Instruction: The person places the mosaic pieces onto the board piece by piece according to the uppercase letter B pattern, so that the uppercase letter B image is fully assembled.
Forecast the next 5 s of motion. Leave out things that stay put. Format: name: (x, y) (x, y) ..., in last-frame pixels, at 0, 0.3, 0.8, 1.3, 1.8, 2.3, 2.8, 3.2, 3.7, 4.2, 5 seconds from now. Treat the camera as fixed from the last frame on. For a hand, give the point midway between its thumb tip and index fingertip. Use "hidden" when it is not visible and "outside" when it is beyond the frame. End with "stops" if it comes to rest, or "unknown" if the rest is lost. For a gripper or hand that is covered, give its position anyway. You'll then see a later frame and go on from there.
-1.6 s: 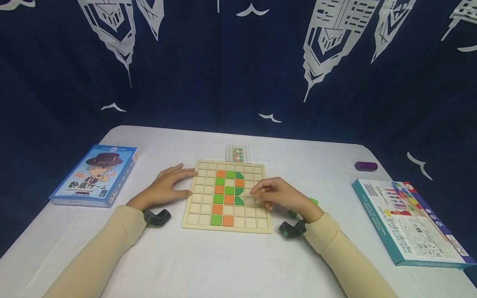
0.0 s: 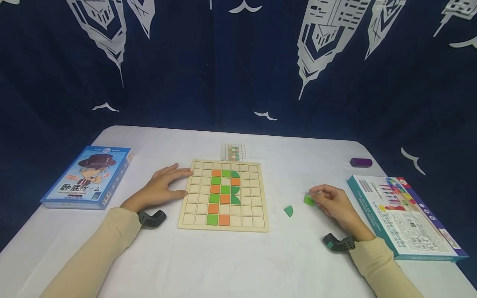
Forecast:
light green square tile: (309, 199) (308, 200) (308, 200) (304, 196) (288, 199) (268, 205) (248, 210) (238, 210) stops
right hand: (316, 194) (317, 198) (317, 203) (312, 198) (297, 201) (279, 207) (258, 212) (249, 211) (245, 211) (246, 210) (290, 203)

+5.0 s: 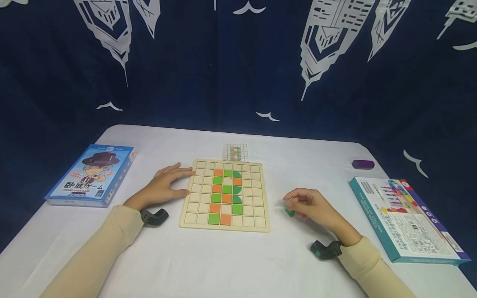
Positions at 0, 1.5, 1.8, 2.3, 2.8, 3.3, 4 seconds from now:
dark green quarter-circle tile: (290, 212) (293, 210) (289, 209) (273, 212) (256, 216) (242, 219) (236, 219)
right hand: (291, 203) (299, 211) (297, 209) (282, 211) (265, 215) (251, 219) (245, 218)

